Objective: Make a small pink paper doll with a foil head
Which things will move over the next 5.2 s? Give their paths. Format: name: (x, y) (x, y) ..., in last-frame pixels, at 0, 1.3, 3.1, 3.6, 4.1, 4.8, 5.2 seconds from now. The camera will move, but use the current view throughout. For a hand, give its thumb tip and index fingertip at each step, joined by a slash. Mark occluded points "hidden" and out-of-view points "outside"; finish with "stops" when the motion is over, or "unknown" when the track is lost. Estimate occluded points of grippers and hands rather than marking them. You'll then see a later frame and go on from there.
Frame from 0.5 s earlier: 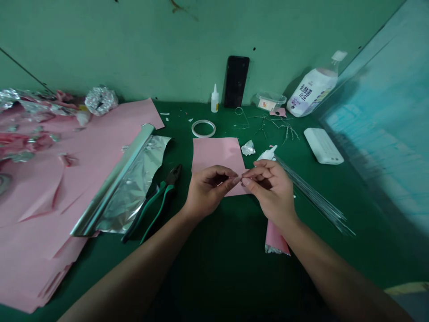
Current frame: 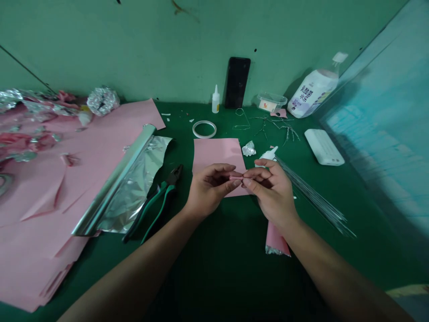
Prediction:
small pink paper strip: (237, 178) (227, 171) (250, 193) (254, 205) (258, 227) (263, 224) (265, 224)
left hand: (242, 184)/(235, 170) (232, 171)/(220, 160) (256, 202)/(246, 170) (258, 217)/(253, 178) (262, 241)/(263, 188) (273, 240)/(275, 202) (271, 227)/(264, 192)
right hand: (246, 179)/(255, 164) (268, 162)/(266, 177) unknown

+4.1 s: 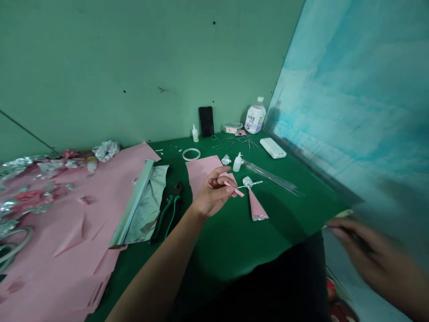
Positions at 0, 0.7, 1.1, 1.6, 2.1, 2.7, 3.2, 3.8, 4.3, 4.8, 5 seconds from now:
small pink paper strip: (233, 186) (237, 188) (238, 188) (236, 186) (238, 184) (237, 185) (235, 184) (240, 184) stops
left hand: (234, 189)/(231, 169) (243, 193)/(240, 176) (240, 186)/(234, 174) (237, 183)/(231, 172) (242, 188)/(238, 175) (238, 182)/(231, 172) (234, 179)/(229, 169) (244, 190)/(238, 174) (246, 193)/(242, 176) (245, 190)/(240, 175) (244, 187)/(239, 171)

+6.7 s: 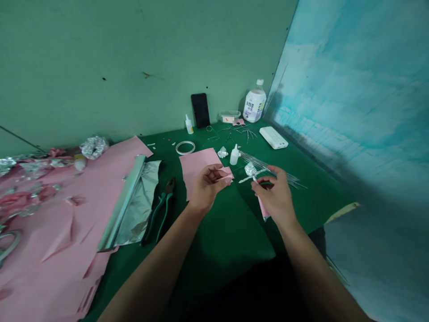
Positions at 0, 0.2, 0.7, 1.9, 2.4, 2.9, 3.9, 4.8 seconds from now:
small pink paper strip: (227, 174) (227, 174) (211, 175) (218, 206) (220, 204) (214, 213) stops
pink paper doll with foil head: (259, 196) (262, 193) (248, 197) (256, 203) stops
white glue bottle with yellow label: (235, 156) (235, 156) (235, 156) (247, 152) (244, 157) (240, 170) (237, 175) (236, 176)
left hand: (232, 180)/(222, 168) (232, 179)/(223, 166) (220, 176)/(214, 167) (222, 202)/(222, 197) (221, 208)/(225, 199) (220, 208)/(217, 192) (211, 216)/(213, 208) (213, 217)/(215, 210)
right hand: (253, 181)/(267, 167) (256, 180)/(275, 164) (246, 187)/(249, 173) (248, 155)/(241, 149) (245, 159)/(244, 152) (240, 168)/(235, 166) (235, 172)/(234, 170) (234, 170)/(235, 173)

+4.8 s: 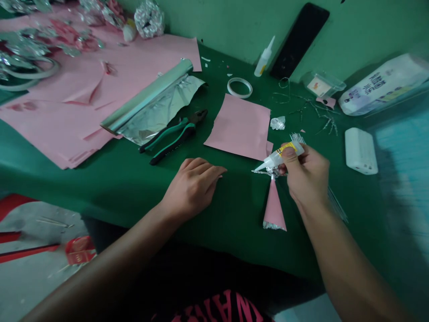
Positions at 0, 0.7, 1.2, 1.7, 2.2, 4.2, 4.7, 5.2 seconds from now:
white glue bottle with yellow label: (281, 156) (282, 156) (286, 154) (294, 154) (297, 152) (279, 156) stops
left hand: (219, 176)/(225, 172) (219, 176)/(225, 171) (220, 176)/(225, 172) (213, 169)/(225, 168) (204, 163)/(216, 157) (172, 199)/(180, 197) stops
right hand: (284, 146)/(279, 151) (286, 146)/(283, 152) (292, 144)/(287, 151) (301, 146)/(299, 145) (310, 143)/(300, 143) (286, 148)/(282, 146) stops

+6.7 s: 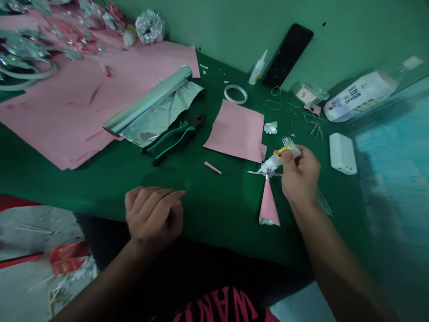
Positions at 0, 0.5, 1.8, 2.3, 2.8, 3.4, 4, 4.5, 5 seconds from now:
small pink paper strip: (212, 167) (212, 167) (212, 167) (212, 167) (212, 167) (212, 167) (214, 171) (233, 167) (238, 161)
pink paper doll with foil head: (268, 198) (268, 198) (268, 198) (268, 198) (268, 198) (268, 198) (269, 197) (289, 193) (277, 188)
white glue bottle with yellow label: (279, 157) (280, 158) (328, 144) (360, 138) (368, 139) (340, 147) stops
left hand: (176, 198)/(185, 196) (177, 199)/(185, 197) (175, 198)/(184, 196) (176, 195)/(184, 194) (177, 192)/(183, 191) (176, 192)/(181, 188) (215, 169)/(213, 169) (237, 169)/(235, 169) (239, 161)/(240, 156)
right hand: (284, 149)/(284, 149) (286, 149)/(286, 149) (343, 140)/(343, 136) (362, 135)/(348, 137) (349, 139)/(338, 142) (329, 145)/(346, 151) (266, 173)/(267, 164) (294, 162)/(293, 144) (282, 163)/(288, 146)

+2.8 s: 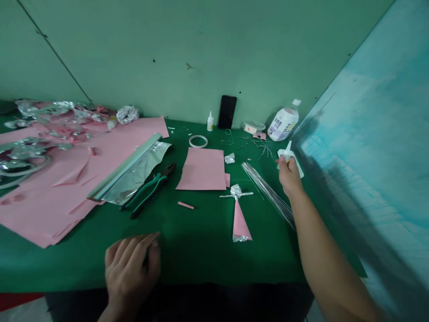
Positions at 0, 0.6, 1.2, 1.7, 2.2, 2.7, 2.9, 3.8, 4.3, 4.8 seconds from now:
small pink paper strip: (186, 205) (186, 205) (187, 209) (194, 204) (196, 198) (191, 197) (191, 198) (201, 198) (203, 197) (199, 196)
pink paper doll with foil head: (239, 216) (239, 216) (239, 219) (236, 212) (227, 211) (226, 214) (225, 214) (220, 213) (220, 210) (225, 208)
white glue bottle with yellow label: (286, 156) (272, 165) (266, 169) stops
left hand: (154, 239)/(159, 236) (153, 239)/(157, 233) (188, 208)/(188, 208) (196, 204)/(198, 204) (195, 198)/(199, 193) (193, 195)/(192, 196) (192, 193)/(193, 196) (203, 193)/(203, 196) (206, 195)/(204, 196) (199, 193)/(199, 194)
right hand: (280, 157)/(278, 159) (269, 164)/(284, 165) (232, 198)/(233, 190) (233, 188)/(233, 175) (227, 191)/(230, 177) (224, 191)/(227, 178) (224, 193)/(227, 179) (224, 196)/(227, 180) (223, 197)/(227, 180) (227, 190)/(232, 176)

